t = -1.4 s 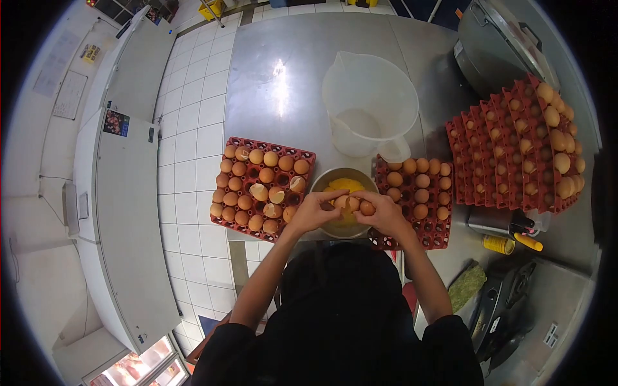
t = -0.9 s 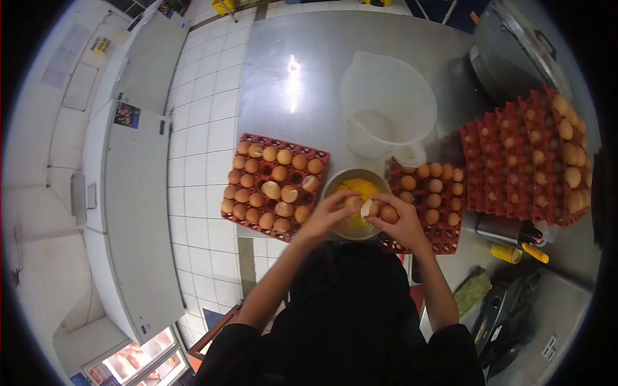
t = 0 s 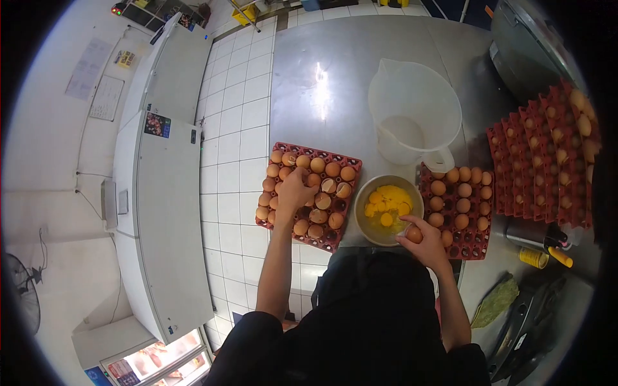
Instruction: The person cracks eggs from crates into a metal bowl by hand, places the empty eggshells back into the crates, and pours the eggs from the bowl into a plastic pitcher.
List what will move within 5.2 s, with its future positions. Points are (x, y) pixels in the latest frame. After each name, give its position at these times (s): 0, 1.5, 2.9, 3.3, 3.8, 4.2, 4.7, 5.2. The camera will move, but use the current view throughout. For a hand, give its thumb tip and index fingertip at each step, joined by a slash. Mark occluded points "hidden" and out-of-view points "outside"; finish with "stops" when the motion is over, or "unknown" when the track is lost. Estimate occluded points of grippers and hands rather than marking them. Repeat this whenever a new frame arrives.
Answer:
metal bowl: (389, 209) (389, 209) (389, 209) (389, 209) (389, 209) (389, 209) (387, 215) (428, 232)
brown egg: (413, 234) (403, 216) (383, 209) (387, 205) (367, 216) (309, 180) stops
brown egg: hidden (378, 214) (369, 206) (364, 200) (347, 229) hidden hidden hidden
left hand: (316, 187)/(306, 175) (381, 201)/(394, 206) (377, 217)/(379, 204) (367, 206)/(378, 192) (358, 221)/(373, 213) (309, 185)/(309, 175) (295, 185)/(287, 166) (282, 196)/(279, 183)
right hand: (399, 239)/(403, 219) (397, 221)/(410, 208) (384, 219)/(390, 205) (404, 226)/(405, 205) (363, 228)/(372, 209) (390, 252)/(396, 249) (397, 241)/(403, 230) (451, 270)/(455, 249)

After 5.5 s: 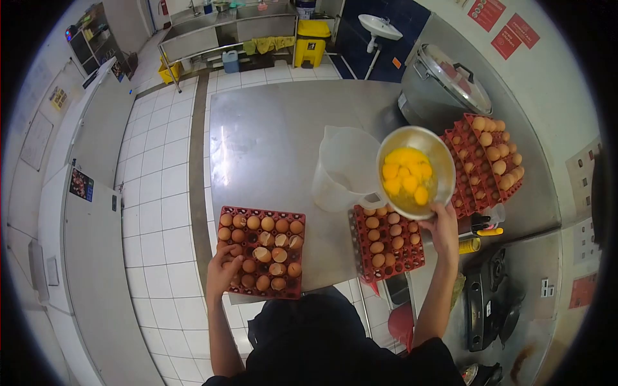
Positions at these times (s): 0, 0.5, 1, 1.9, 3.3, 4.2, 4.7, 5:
metal bowl: (416, 173) (396, 138) (406, 121) (386, 248) (331, 254) stops
light brown egg: (221, 277) (221, 277) (221, 277) (220, 276) (361, 254) (345, 251) (337, 251) (335, 248)
left hand: (241, 258)/(235, 248) (217, 272)/(212, 266) (217, 271)/(214, 265) (226, 280)/(215, 269) (326, 240)/(340, 254) (337, 252)/(334, 243) (341, 257)/(333, 247) (342, 252)/(331, 243)
right hand: (433, 203)/(430, 191) (413, 164)/(423, 145) (431, 154)/(454, 124) (407, 270)/(398, 263) (356, 261)/(370, 242) (354, 247)/(347, 247) (342, 258)/(339, 246) (340, 253)/(337, 242)

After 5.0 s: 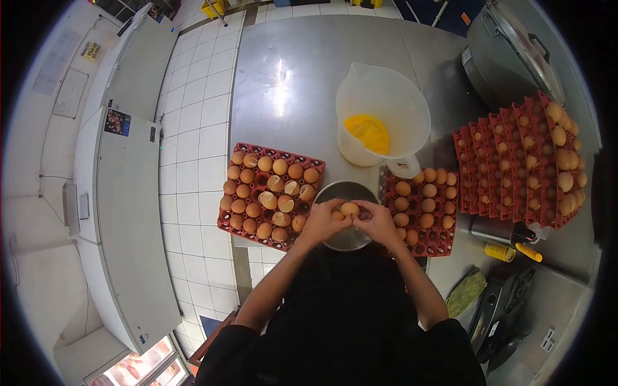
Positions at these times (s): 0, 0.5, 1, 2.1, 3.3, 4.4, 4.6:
brown egg: (337, 215) (336, 213) (336, 211) (321, 212) (245, 262) (330, 214) (332, 212)
brown egg: (311, 176) (311, 176) (311, 176) (311, 176) (309, 175) (344, 204) (353, 198)
left hand: (353, 218)/(346, 203) (351, 216)/(346, 200) (350, 215)/(344, 200) (335, 215)/(333, 194) (232, 251)/(243, 244) (318, 194)/(341, 196) (320, 197)/(341, 197)
right hand: (352, 218)/(354, 203) (350, 215)/(351, 199) (352, 216)/(351, 199) (369, 222)/(362, 202) (310, 177)/(297, 162) (340, 216)/(339, 194) (347, 207)/(351, 186)

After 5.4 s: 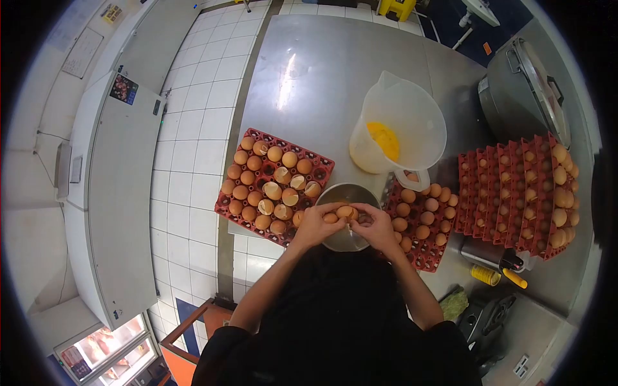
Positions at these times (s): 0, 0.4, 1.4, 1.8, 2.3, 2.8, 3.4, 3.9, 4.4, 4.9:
brown egg: (330, 217) (323, 212) (249, 251) (279, 238) (334, 210) (338, 216) (345, 213) (347, 217) (346, 208) (300, 165)
brown egg: (304, 166) (304, 166) (304, 166) (312, 163) (370, 196) (354, 209) (364, 222) (362, 224) (379, 221) (378, 223)
left hand: (344, 219)/(342, 205) (337, 214)/(335, 197) (242, 236)/(258, 229) (273, 225)/(286, 219) (324, 192)/(344, 196) (336, 198)/(349, 200) (344, 219)/(343, 206) (345, 224)/(343, 207) (333, 212)/(329, 191) (323, 182)/(308, 157)
right hand: (352, 223)/(351, 208) (369, 219)/(360, 203) (308, 179)/(305, 162) (309, 170)/(306, 155) (362, 207)/(372, 182) (349, 218)/(352, 198) (347, 223)/(349, 207) (351, 226)/(352, 208) (366, 227)/(366, 205) (361, 227)/(364, 202)

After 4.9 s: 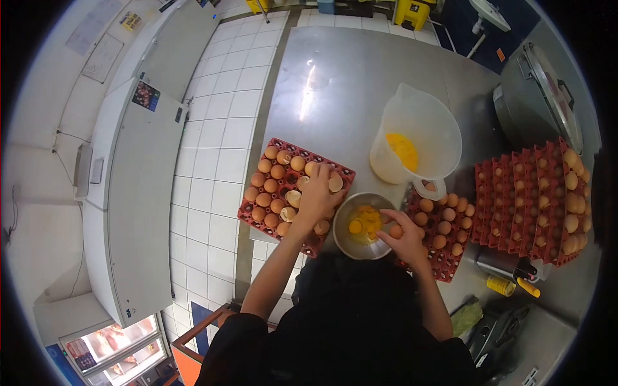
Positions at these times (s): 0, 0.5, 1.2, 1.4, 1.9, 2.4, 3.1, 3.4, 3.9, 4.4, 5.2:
brown egg: (396, 232) (397, 237) (391, 208) (383, 208) (385, 214) (383, 230) (398, 228) (384, 231) (387, 232) (394, 232) (388, 213)
light brown egg: (311, 168) (313, 169) (359, 215) (364, 216) (361, 217) (368, 225) (377, 222) (367, 225) (287, 180) hidden hidden
light brown egg: (297, 163) (297, 163) (297, 163) (297, 163) (297, 163) (297, 163) (297, 163) (297, 163) (297, 163) (297, 161) (362, 222)
left hand: (344, 191)/(330, 167) (307, 182)/(319, 163) (349, 197)/(365, 203) (351, 194)/(372, 203) (363, 215)/(372, 206) (366, 238)/(375, 199) (367, 228)/(372, 193) (376, 227)/(375, 208) (304, 184)/(283, 166) (293, 168)/(293, 152) (356, 212)/(370, 211)
right hand: (379, 235)/(383, 210) (381, 241)/(387, 220) (384, 221)/(393, 195) (378, 220)/(385, 195) (381, 223)/(382, 203) (369, 234)/(369, 215) (388, 232)/(390, 212) (370, 238)/(372, 212) (372, 237)/(374, 214) (378, 237)/(382, 217) (382, 223)/(392, 199)

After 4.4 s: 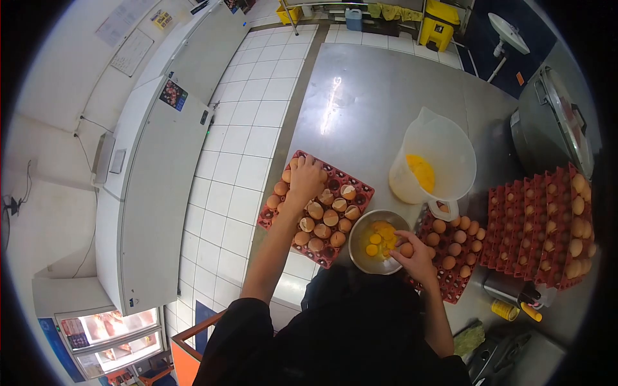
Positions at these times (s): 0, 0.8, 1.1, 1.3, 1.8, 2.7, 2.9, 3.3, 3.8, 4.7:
brown egg: (407, 249) (402, 230) (391, 239) (404, 239) (396, 252) (404, 248) (403, 247) (404, 252) (405, 253) (384, 220)
light brown egg: (320, 175) (377, 237) (380, 237) (380, 238) (380, 242) (386, 237) (386, 236) (348, 198) (333, 183) (333, 183)
brown egg: (307, 169) (307, 169) (307, 169) (307, 169) (307, 169) (307, 169) (307, 169) (307, 169) (307, 168) (387, 189)
left hand: (316, 180)/(317, 165) (372, 228)/(386, 227) (375, 225)/(391, 225) (377, 230)/(389, 229) (382, 248)/(384, 236) (386, 243)/(380, 227) (388, 242)/(382, 228) (358, 206)/(351, 187) (308, 175)/(308, 160) (365, 205)/(367, 190)
right hand: (391, 253)/(396, 234) (396, 239)/(407, 217) (393, 246)/(402, 228) (399, 246)/(411, 229) (382, 254)/(387, 239) (393, 247)/(401, 233) (391, 248)/(399, 233) (390, 254)/(397, 230) (392, 255)/(398, 237) (375, 226)/(386, 202)

